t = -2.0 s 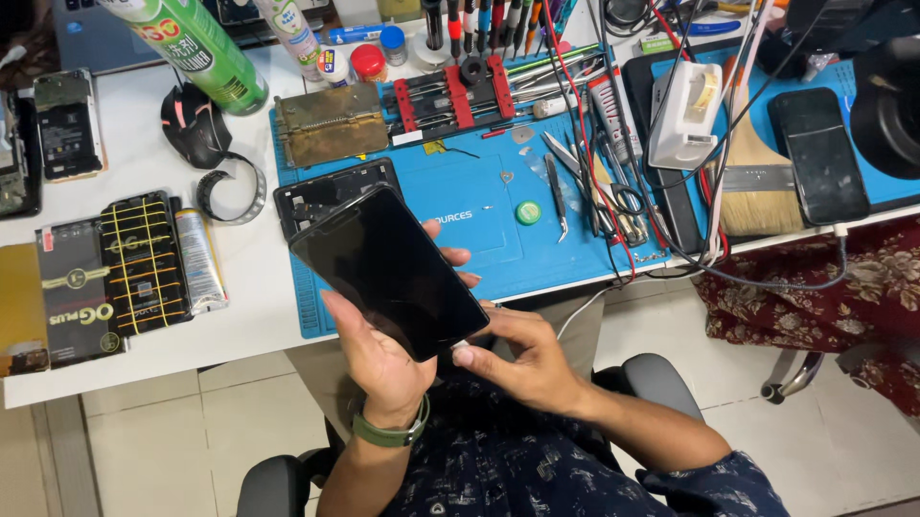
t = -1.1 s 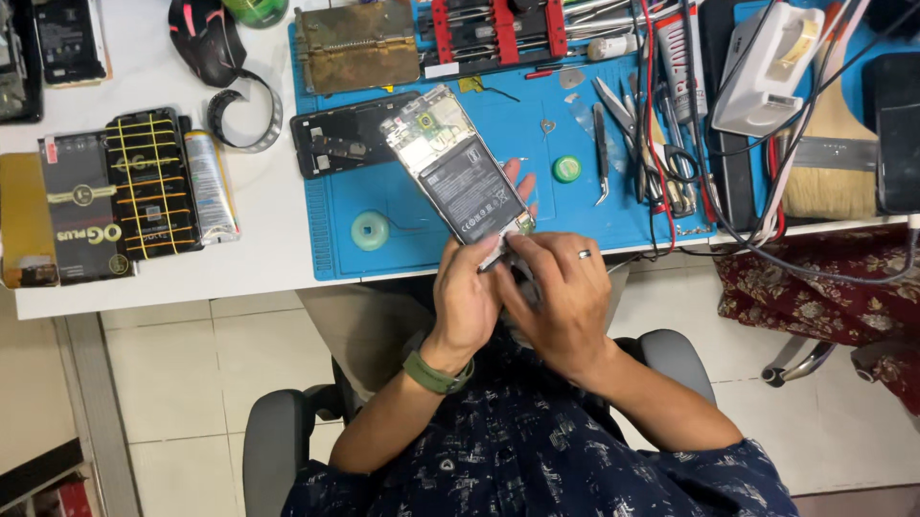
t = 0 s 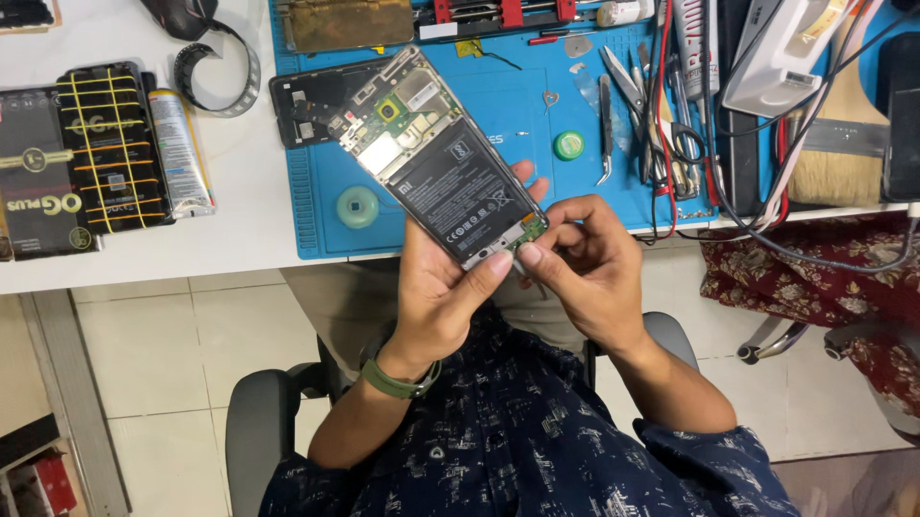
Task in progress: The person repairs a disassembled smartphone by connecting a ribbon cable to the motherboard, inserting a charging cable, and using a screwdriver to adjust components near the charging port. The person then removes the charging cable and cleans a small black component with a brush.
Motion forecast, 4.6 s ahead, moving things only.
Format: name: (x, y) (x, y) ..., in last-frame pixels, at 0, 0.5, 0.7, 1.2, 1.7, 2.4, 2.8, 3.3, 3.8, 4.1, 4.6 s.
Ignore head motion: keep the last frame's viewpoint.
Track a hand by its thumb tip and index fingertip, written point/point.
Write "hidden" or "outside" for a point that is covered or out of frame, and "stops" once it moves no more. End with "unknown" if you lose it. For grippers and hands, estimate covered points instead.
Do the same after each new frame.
opened smartphone with exposed battery: (438, 161) (427, 183) (443, 194) (448, 188) (436, 204) (426, 208) stops
white charging cable: hidden (550, 234) (550, 234) (550, 234) (550, 234) (550, 234) (542, 229) (541, 212) (543, 199) (506, 202) (505, 201)
mint green solder wick spool: (356, 207) (356, 207) (356, 207) (330, 212) (296, 211) stops
left hand: (504, 264)/(466, 172) (479, 256)/(440, 206) (486, 256)/(464, 226) (346, 219)/(337, 200) (412, 246)/(402, 188) (414, 243)/(397, 177) (475, 235)/(478, 208) (490, 232)/(491, 215) (489, 231)/(497, 208) (489, 229)/(498, 204) (488, 232)/(496, 199)
right hand: (528, 258)/(547, 239) (490, 240)/(491, 226) (514, 226)/(514, 213) (511, 195)/(507, 186) (485, 198)/(479, 186) (533, 157)/(522, 147) (552, 253)/(556, 230) (552, 230)/(551, 224) (558, 212)/(560, 204) (515, 215)/(513, 201) (512, 215)/(508, 209)

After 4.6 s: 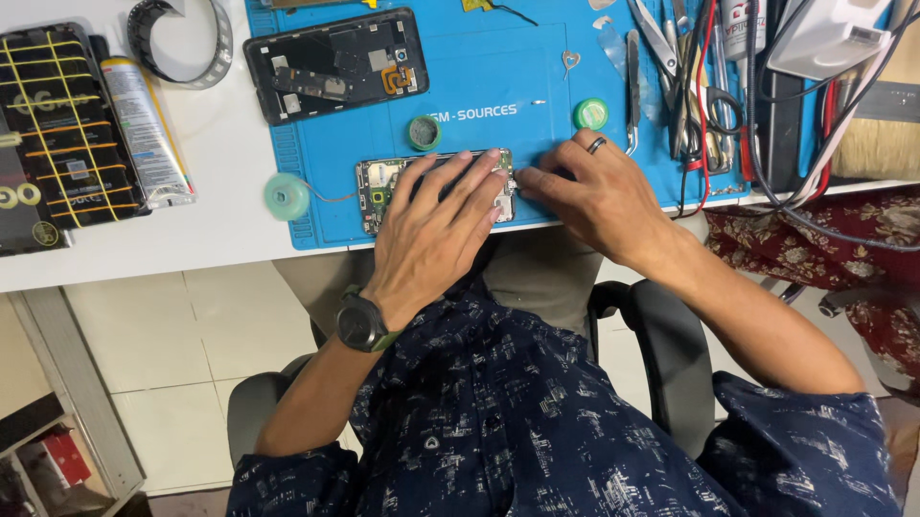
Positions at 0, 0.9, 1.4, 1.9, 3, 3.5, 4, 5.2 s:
white charging cable: (523, 184) (524, 184) (531, 182) (560, 243) stops
round green jar lid: (591, 113) (591, 113) (591, 113) (585, 116) (428, 117) (502, 49) stops
small green jar: (423, 132) (423, 132) (423, 132) (423, 132) (429, 126) (500, 57) stops
small black loudspeaker module: (312, 83) (312, 83) (312, 83) (312, 83) (312, 85) (323, 92) (452, 137) (464, 164)
left hand: (501, 216)/(510, 179) (500, 219)/(506, 198) (499, 221)/(506, 201) (496, 218)/(506, 198) (291, 91)/(299, 66) (355, 107)/(339, 99) (452, 159)/(447, 149) (451, 194)/(448, 182)
right hand: (526, 195)/(521, 188) (542, 192)/(533, 188) (552, 187)/(552, 189) (582, 152)/(588, 107) (425, 157)/(413, 119) (478, 95)/(476, 36) (459, 159)/(467, 138) (673, 10)/(717, 11)

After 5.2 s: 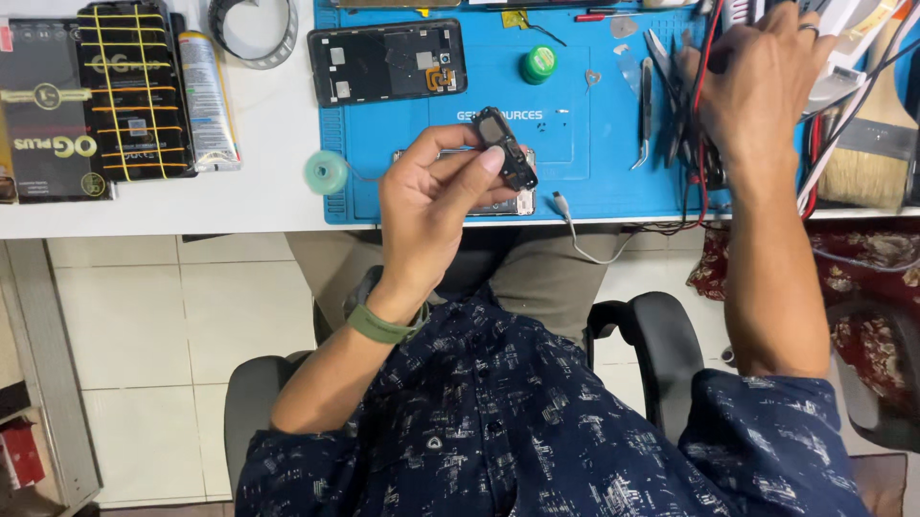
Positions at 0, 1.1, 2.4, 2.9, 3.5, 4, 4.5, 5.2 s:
small black loudspeaker module: (505, 148) (442, 291) (385, 271) (378, 237) (415, 252) (465, 267) (455, 262) (453, 259)
black cleaning brush: hidden (476, 268) hidden hidden (507, 224) (519, 279) (506, 274) (493, 253)
left hand: (496, 168)/(490, 161) (439, 307)/(429, 280) (380, 287)/(376, 259) (387, 273)/(362, 220) (411, 273)/(409, 245) (455, 292)/(457, 263) (445, 285)/(448, 260) (453, 284)/(445, 256)
right hand: (683, 51)/(720, 56) (485, 288)/(482, 268) unknown

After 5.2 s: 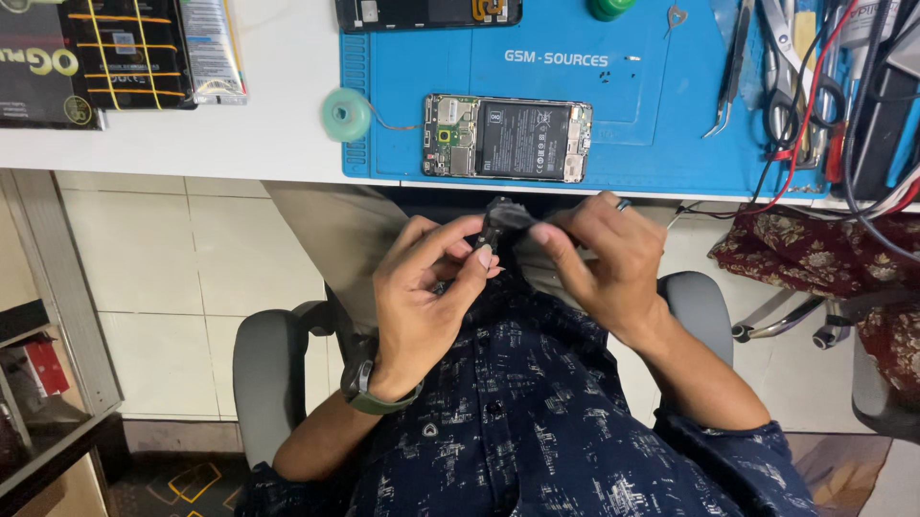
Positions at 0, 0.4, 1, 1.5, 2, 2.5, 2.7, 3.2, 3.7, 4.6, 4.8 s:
small black loudspeaker module: (492, 230) (501, 236) (471, 260) (468, 259) (469, 258) (463, 241) (464, 246) (463, 243) (456, 236) (472, 223) (472, 226)
black cleaning brush: (535, 224) (591, 215) (497, 259) (507, 257) (516, 254) (514, 235) (503, 243) (508, 226) (503, 245) (514, 229) (508, 231)
left hand: (487, 257)/(481, 224) (481, 262)/(489, 216) (463, 283)/(470, 243) (461, 280)/(468, 239) (463, 279)/(472, 239) (452, 268)/(441, 225) (452, 264)/(438, 225) (449, 268)/(442, 230) (442, 259)/(432, 223) (461, 241)/(472, 204) (458, 229)/(466, 215)
right hand: (533, 238)/(555, 250) (597, 226)/(582, 217) (522, 265)/(507, 247) (529, 260)/(515, 241) (536, 257)/(520, 236) (524, 250)/(512, 231) (514, 251)/(508, 235) (514, 255)/(509, 242) (506, 268)/(500, 259) (522, 244)/(521, 238) (517, 244)/(517, 239)

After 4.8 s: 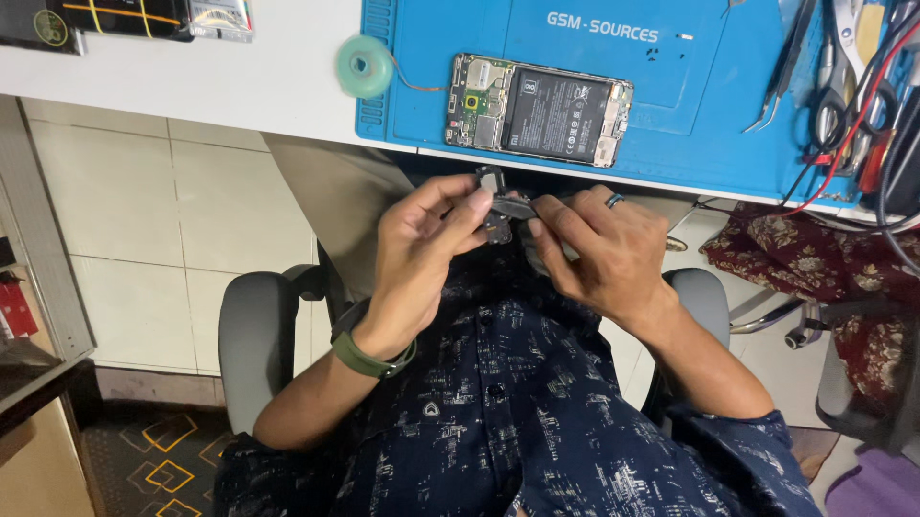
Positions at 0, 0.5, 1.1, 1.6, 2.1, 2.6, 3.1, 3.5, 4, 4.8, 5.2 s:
small black loudspeaker module: (493, 204) (484, 199) (473, 197) (474, 200) (470, 213) (486, 230) (508, 219) (509, 237) (536, 294) (556, 297) (555, 281)
black cleaning brush: (532, 213) (523, 225) (511, 267) (517, 214) (536, 228) (523, 244) (533, 221) (528, 234) (907, 80) (597, 289) (658, 266)
left hand: (478, 206)/(486, 192) (477, 201)/(464, 187) (469, 200)/(454, 189) (465, 201)/(450, 188) (460, 205)/(457, 183) (469, 218)/(470, 198) (499, 245)/(500, 191) (497, 255)/(502, 209) (527, 316)/(558, 255) (553, 308)/(575, 262) (547, 300)/(548, 241)
right hand: (541, 227)/(540, 222) (533, 259)/(536, 253) (521, 279)/(527, 276) (521, 252)/(529, 253) (539, 241)/(543, 252) (541, 258)/(535, 260) (537, 240)/(536, 230) (544, 242)/(549, 239) (907, 73)/outside (619, 303)/(621, 286) (644, 284)/(639, 273)

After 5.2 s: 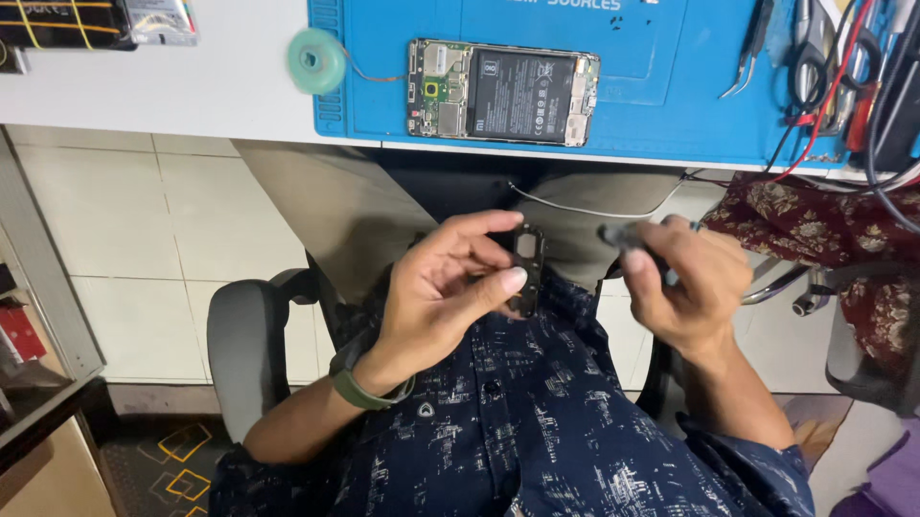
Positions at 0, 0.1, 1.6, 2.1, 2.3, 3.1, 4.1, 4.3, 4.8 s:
small black loudspeaker module: (525, 269) (523, 265) (590, 332) (556, 285) (542, 262) (626, 155) (583, 102) stops
black cleaning brush: (634, 244) (620, 280) (778, 376) (759, 222) (796, 25) (777, 57) stops
left hand: (517, 289)/(515, 228) (519, 285)/(510, 220) (573, 372)/(553, 320) (531, 310)/(495, 261) (521, 287)/(486, 249) (530, 216)/(535, 210) (554, 168)/(571, 162) (567, 167)/(581, 157) (560, 171)/(580, 153)
right hand: (619, 265)/(615, 253) (615, 289)/(608, 269) (617, 349)/(654, 337) (676, 244)/(707, 169) (784, 18)/outside (630, 168)/(637, 144) (592, 81)/(592, 63) (589, 77)/(587, 56) (588, 79)/(586, 53)

